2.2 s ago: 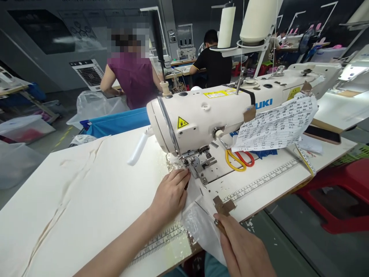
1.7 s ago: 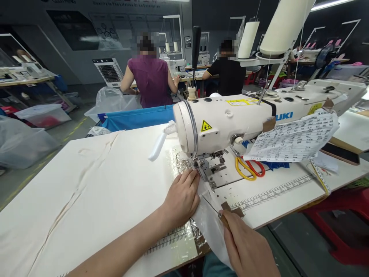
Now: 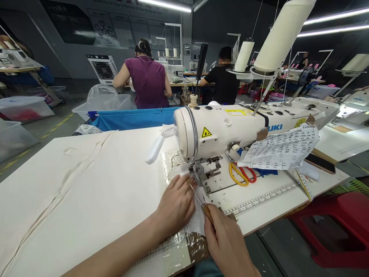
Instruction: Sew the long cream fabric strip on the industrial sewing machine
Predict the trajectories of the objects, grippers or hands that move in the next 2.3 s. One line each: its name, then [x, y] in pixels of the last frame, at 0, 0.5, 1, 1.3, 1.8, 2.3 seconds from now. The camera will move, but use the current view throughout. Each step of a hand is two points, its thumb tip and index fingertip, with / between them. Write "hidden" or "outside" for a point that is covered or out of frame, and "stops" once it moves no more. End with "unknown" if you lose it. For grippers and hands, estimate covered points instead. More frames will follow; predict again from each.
sheer white fabric piece: [196, 212] [196, 197] [181, 174] [181, 171] [179, 166] [179, 162]
wooden-handled awl: [205, 209] [229, 212] [230, 211] [231, 212] [226, 207] hidden
long cream fabric strip: [204, 197] [215, 221] [214, 221] [214, 221] [214, 222] [199, 192]
left hand: [193, 195]/[197, 184] [196, 198]/[199, 184] [198, 200]/[200, 186] [199, 203]/[200, 186] [198, 199]/[199, 183] [191, 191]/[196, 181]
right hand: [211, 216]/[201, 210] [224, 212]/[218, 214] [223, 213]/[219, 211] [224, 214]/[219, 210] [225, 212]/[222, 199] [201, 206]/[193, 201]

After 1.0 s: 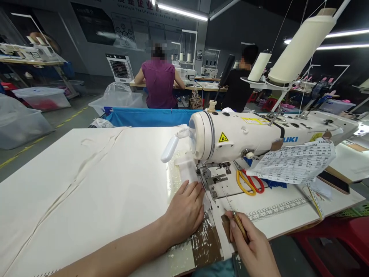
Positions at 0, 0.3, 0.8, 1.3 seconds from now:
sheer white fabric piece: [189, 175] [189, 173] [188, 168] [187, 164]
long cream fabric strip: [220, 227] [219, 227] [219, 228] [207, 196]
left hand: [204, 204]/[207, 190] [205, 206]/[207, 190] [204, 203]/[205, 187] [197, 194]/[203, 184]
right hand: [230, 220]/[225, 217] [231, 221]/[225, 217] [232, 219]/[228, 206] [208, 210]/[199, 204]

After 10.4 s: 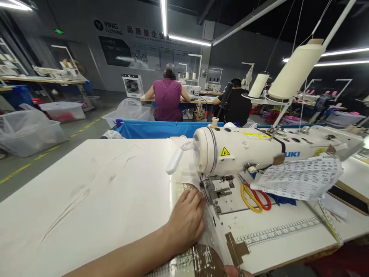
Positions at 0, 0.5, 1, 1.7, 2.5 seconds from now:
sheer white fabric piece: [212, 231] [208, 218] [208, 218] [207, 212] [207, 212]
left hand: [202, 216]/[208, 203] [197, 198]/[204, 198] [199, 190]/[200, 193] stops

